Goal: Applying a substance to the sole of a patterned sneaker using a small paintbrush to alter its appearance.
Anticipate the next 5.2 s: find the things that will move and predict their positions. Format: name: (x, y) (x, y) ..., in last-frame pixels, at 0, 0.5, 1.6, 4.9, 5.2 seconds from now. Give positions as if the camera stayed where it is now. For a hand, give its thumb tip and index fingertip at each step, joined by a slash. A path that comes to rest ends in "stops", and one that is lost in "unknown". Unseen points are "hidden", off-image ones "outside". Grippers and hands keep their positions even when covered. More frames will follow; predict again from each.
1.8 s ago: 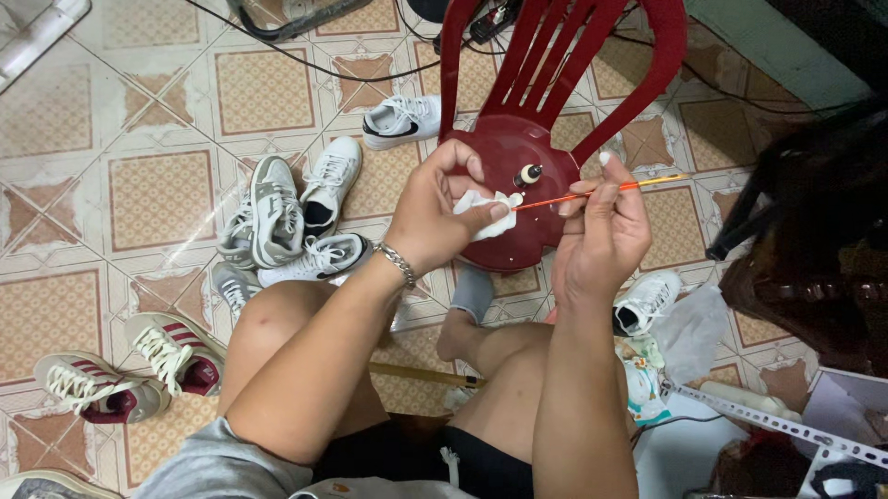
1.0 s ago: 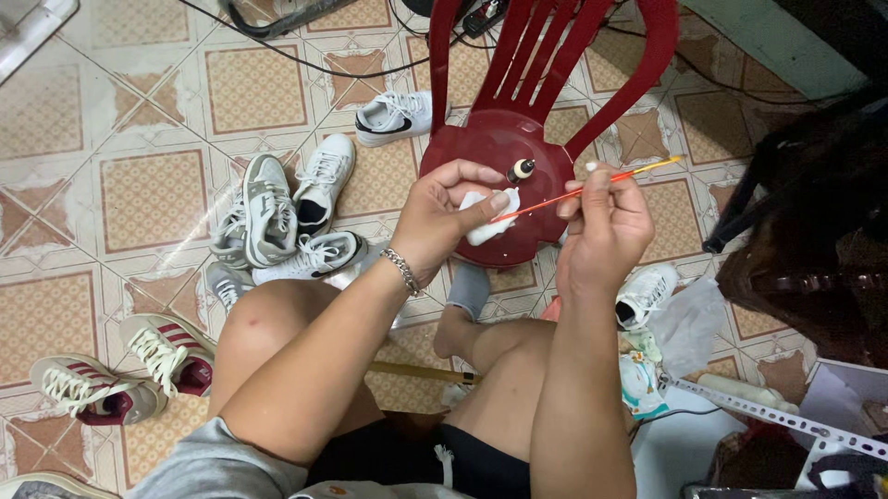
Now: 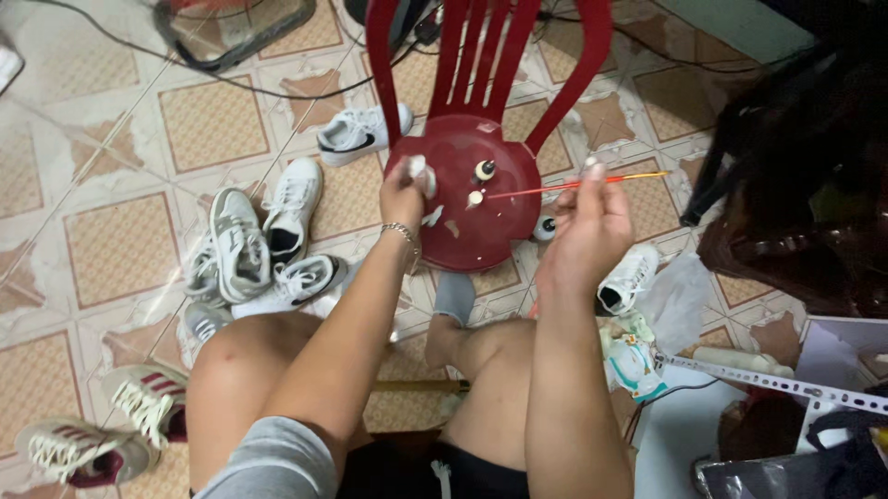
red-handled paintbrush: (576, 184) (530, 199) (742, 495) hidden hidden
left hand: (424, 174)/(411, 156) (415, 201)/(423, 181) outside/(331, 449) outside outside
right hand: (600, 170)/(587, 180) (571, 173)/(557, 177) (712, 439)/(686, 410) (344, 205)/(338, 182) (416, 214)/(418, 192)

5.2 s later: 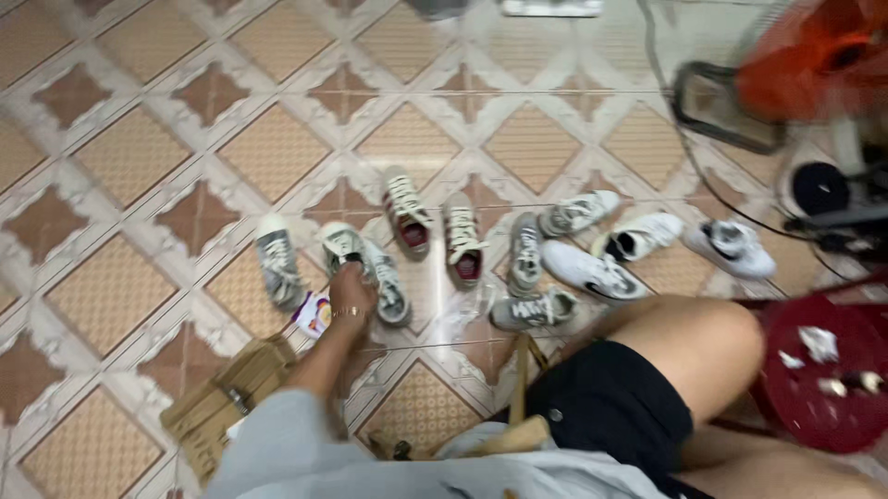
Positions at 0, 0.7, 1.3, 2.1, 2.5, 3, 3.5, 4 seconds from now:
zebra-patterned sneaker: (346, 256) outside outside outside (799, 498) (791, 470) outside outside
small cream paint cup: (831, 387) (831, 387) (831, 387) (831, 387) (831, 387) (849, 407) outside outside
left hand: (375, 284)/(369, 280) outside outside (842, 488)/outside (818, 468)/(808, 486) (805, 447)/(781, 449) (815, 462)/(813, 481) outside
right hand: (840, 361)/(870, 355) outside outside outside outside (850, 401)/(865, 411) outside outside

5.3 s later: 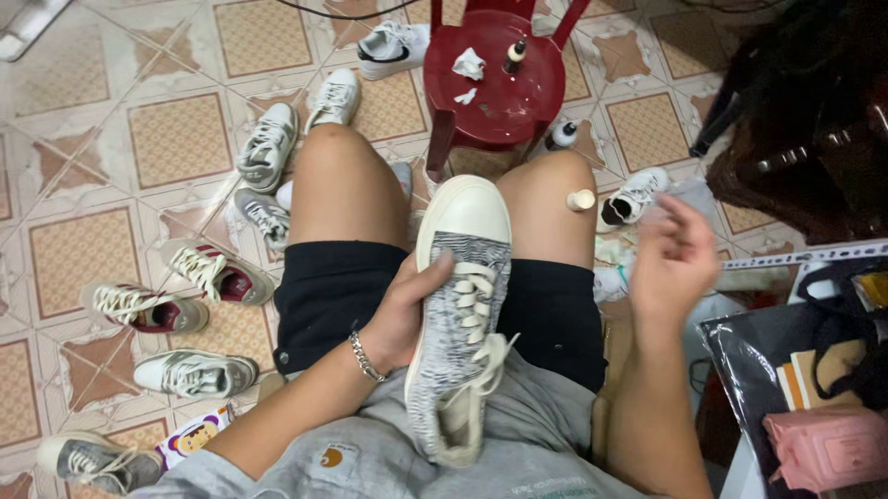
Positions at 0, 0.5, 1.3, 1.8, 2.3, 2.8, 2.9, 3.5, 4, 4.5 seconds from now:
red-handled paintbrush: hidden (697, 247) (681, 206) (677, 207) (695, 212) (731, 267) (719, 320) (682, 381) (687, 389) (683, 402)
zebra-patterned sneaker: (459, 316) (472, 383) (485, 368) (483, 369) (484, 371) (495, 379) (497, 382) (500, 388) stops
left hand: (447, 254)/(466, 247) (487, 334)/(496, 282) (518, 317)/(506, 276) (513, 322)/(503, 276) (513, 322)/(501, 268) (521, 331)/(505, 268) (528, 340)/(513, 274) (533, 352)/(517, 288) (531, 356)/(515, 286) (533, 362)/(515, 293)
right hand: (632, 216)/(648, 206) (723, 230)/(684, 223) (639, 197)/(659, 185) (636, 199)/(650, 188) (658, 196)/(674, 192) (701, 248)/(724, 254) (692, 293)/(727, 305) (637, 346)/(683, 369) (643, 358)/(687, 379) (639, 367)/(682, 399)

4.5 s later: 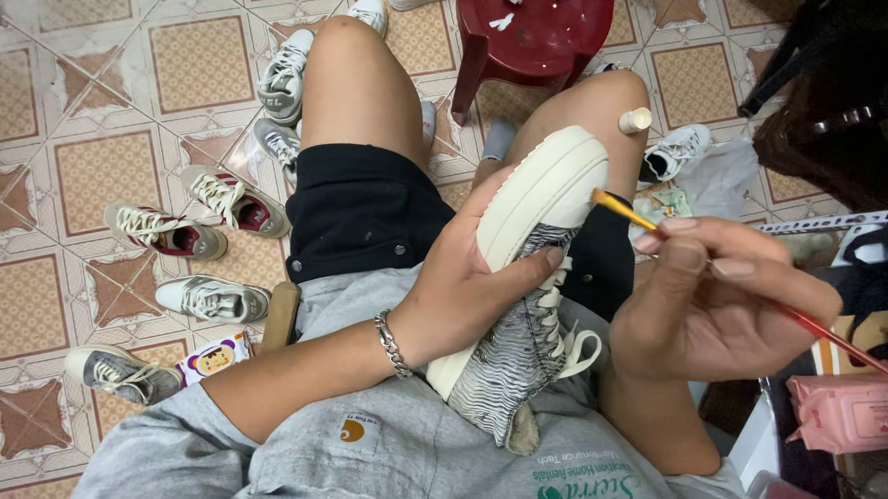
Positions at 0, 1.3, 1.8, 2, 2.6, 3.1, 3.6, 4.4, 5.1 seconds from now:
red-handled paintbrush: (735, 279) (729, 328) (737, 295) (733, 318) (724, 344) (698, 350) (664, 353) (654, 357) (638, 355)
left hand: (560, 254)/(547, 183) (567, 263)/(547, 162) (566, 269)/(546, 167) (565, 269)/(547, 167) (566, 265)/(545, 164) stops
right hand: (688, 240)/(733, 278) (685, 274)/(735, 317) (707, 254)/(751, 301) (700, 265)/(745, 311) (696, 262)/(723, 317) (652, 284)/(691, 332) (619, 298)/(665, 343) (622, 305)/(654, 348) (605, 309)/(632, 345)

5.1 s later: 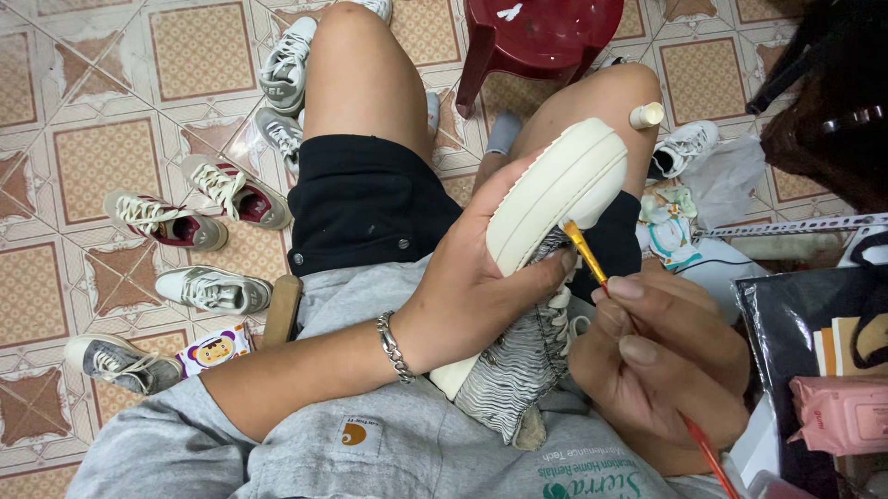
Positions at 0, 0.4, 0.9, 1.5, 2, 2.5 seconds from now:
red-handled paintbrush: (649, 358) (668, 360) (693, 354) (728, 350) stops
left hand: (572, 257)/(551, 156) (570, 259)/(545, 158) (566, 262)/(543, 162) (565, 259)/(544, 167) (560, 256)/(543, 169) (559, 258)/(547, 179)
right hand: (615, 309)/(644, 347) (637, 308)/(667, 353) (639, 292)/(674, 333) (658, 276)/(694, 320) (661, 273)/(694, 322) (664, 269)/(690, 321)

